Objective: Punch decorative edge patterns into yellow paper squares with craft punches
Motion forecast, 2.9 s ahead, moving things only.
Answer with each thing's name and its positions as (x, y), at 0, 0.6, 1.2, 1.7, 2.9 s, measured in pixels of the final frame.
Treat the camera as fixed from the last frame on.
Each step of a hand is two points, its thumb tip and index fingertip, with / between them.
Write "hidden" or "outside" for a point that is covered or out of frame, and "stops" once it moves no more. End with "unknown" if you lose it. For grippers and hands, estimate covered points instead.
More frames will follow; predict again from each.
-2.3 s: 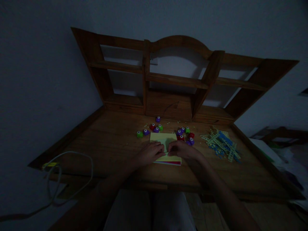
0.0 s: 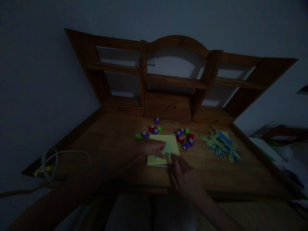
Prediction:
left hand: (164, 159)/(161, 151) (157, 161)/(159, 152) (162, 167)/(170, 162) (157, 169)/(166, 162) (156, 176)/(166, 163)
right hand: (173, 172)/(170, 158) (179, 170)/(174, 158) (178, 170)/(173, 158) (178, 170)/(173, 158) (177, 169)/(171, 158)

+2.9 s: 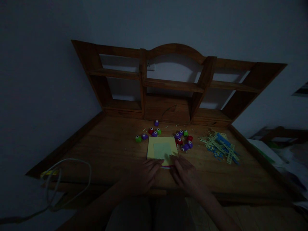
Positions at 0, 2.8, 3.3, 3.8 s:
left hand: (155, 177)/(165, 165) (147, 151)/(154, 151) (146, 153)/(154, 151) (153, 152)/(155, 151)

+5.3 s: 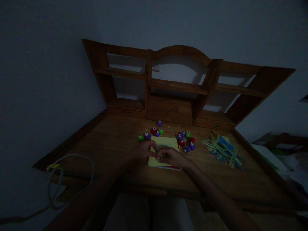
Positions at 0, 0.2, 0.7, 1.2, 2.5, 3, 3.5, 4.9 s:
punched paper strip: (163, 158) (163, 158) (162, 158) (162, 158) (163, 160) (165, 163) (165, 162) (169, 163)
left hand: (156, 155)/(157, 151) (157, 157)/(156, 152) (158, 158)/(157, 151) (157, 157)/(157, 151) (156, 158)/(157, 151) (159, 161)/(157, 151) (161, 160)/(158, 152) (161, 160)/(158, 152)
right hand: (158, 162)/(158, 160) (158, 162)/(157, 160) (158, 162)/(157, 161) (160, 163)/(158, 159) (165, 166)/(163, 161) (168, 165)/(166, 164) (169, 163)/(166, 162) (174, 163)/(172, 162)

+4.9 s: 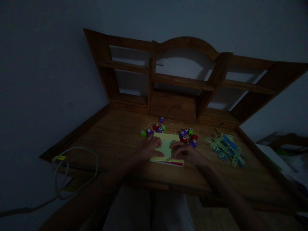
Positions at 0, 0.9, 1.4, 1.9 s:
punched paper strip: (171, 159) (178, 159) (187, 153) (237, 138)
left hand: (164, 156)/(160, 148) (163, 156)/(160, 148) (163, 155)/(159, 149) (162, 166)/(168, 160)
right hand: (176, 160)/(174, 158) (183, 164)/(180, 163) (192, 155)/(189, 154) (243, 147)/(245, 142)

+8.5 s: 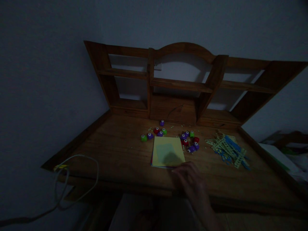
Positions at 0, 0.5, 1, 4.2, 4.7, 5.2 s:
right hand: (180, 172)/(177, 173) (242, 149)/(243, 151) (233, 155)/(233, 150) (227, 157)/(226, 153) (227, 157)/(226, 153) (225, 156)/(224, 153)

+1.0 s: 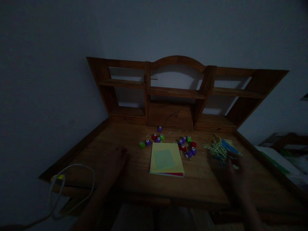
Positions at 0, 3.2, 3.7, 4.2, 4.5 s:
right hand: (229, 159)/(229, 154) (224, 161)/(223, 157) (224, 161)/(223, 157) (222, 160)/(220, 158) (184, 177)/(182, 175)

